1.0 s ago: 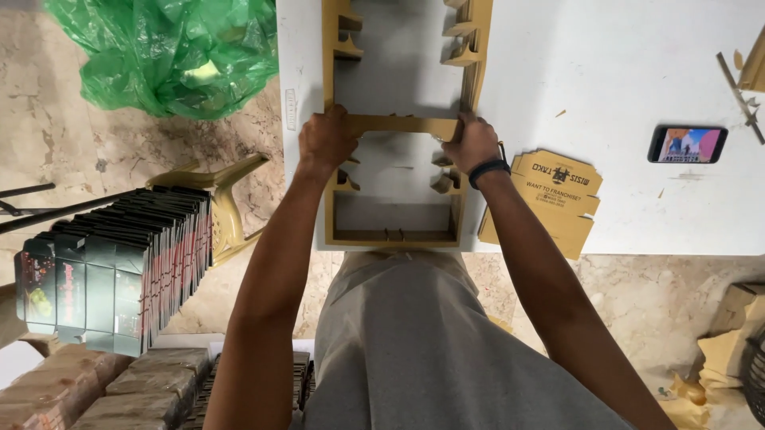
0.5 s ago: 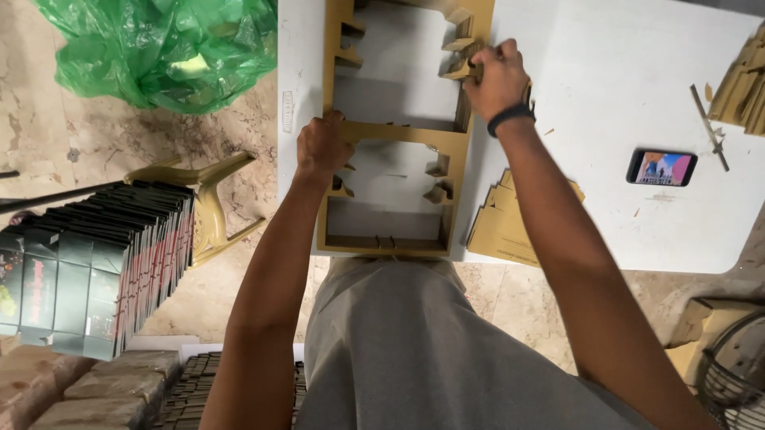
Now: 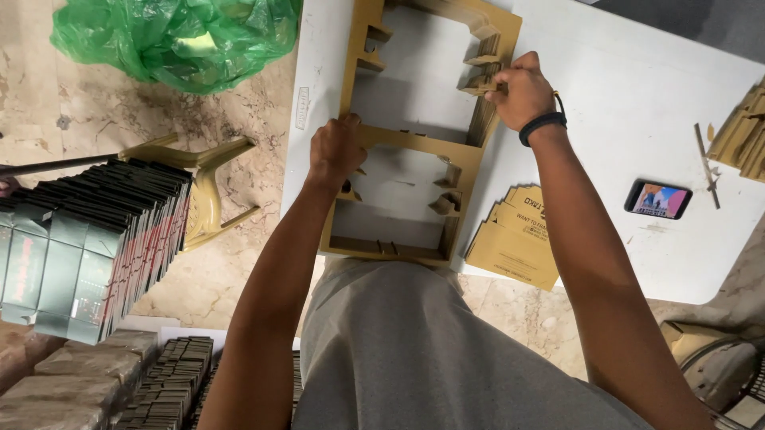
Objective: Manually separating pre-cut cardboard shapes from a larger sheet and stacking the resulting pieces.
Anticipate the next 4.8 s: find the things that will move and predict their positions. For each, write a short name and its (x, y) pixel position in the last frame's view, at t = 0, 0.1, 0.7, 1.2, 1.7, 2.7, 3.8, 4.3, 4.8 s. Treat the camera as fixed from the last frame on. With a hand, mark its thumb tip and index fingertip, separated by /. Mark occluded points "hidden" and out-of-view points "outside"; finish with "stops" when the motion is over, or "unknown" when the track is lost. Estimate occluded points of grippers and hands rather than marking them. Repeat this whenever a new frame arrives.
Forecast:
left hand: (347, 151)/(357, 127) (347, 151)/(354, 133) (348, 148)/(357, 122) (351, 148)/(357, 123) (347, 150)/(356, 128) (346, 150)/(357, 128) (348, 148)/(356, 128) (358, 151)/(357, 117) (460, 230)/(468, 199)
right hand: (490, 94)/(498, 84) (489, 91)/(497, 86) (496, 91)/(498, 81) (475, 104)/(508, 65) (496, 46)/(516, 30) (489, 90)/(484, 84) (480, 92)/(485, 56) (534, 150)/(548, 134) (535, 254)/(555, 262)

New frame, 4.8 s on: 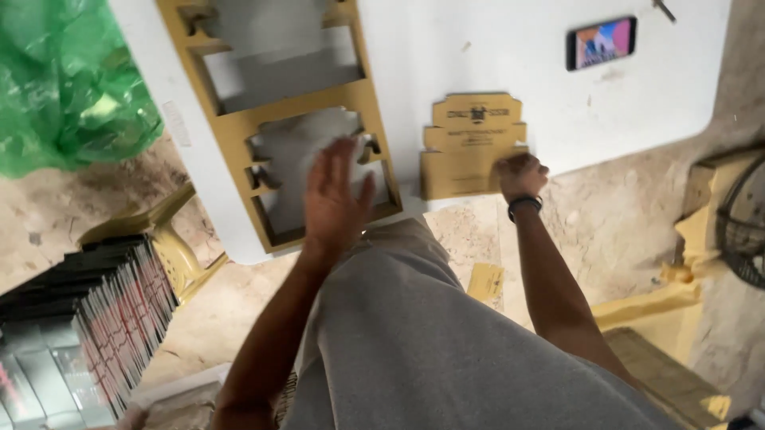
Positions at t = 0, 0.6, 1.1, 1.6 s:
stack of printed brown cardboard pieces: (473, 146) (499, 148) (544, 137) (569, 136)
left hand: (370, 175)/(356, 141) (458, 189)/(429, 156) (516, 177)/(501, 160) (537, 149)/(527, 137)
right hand: (499, 161)/(523, 160) (514, 166)/(523, 158) (579, 155)/(574, 141) (595, 131)/(586, 121)

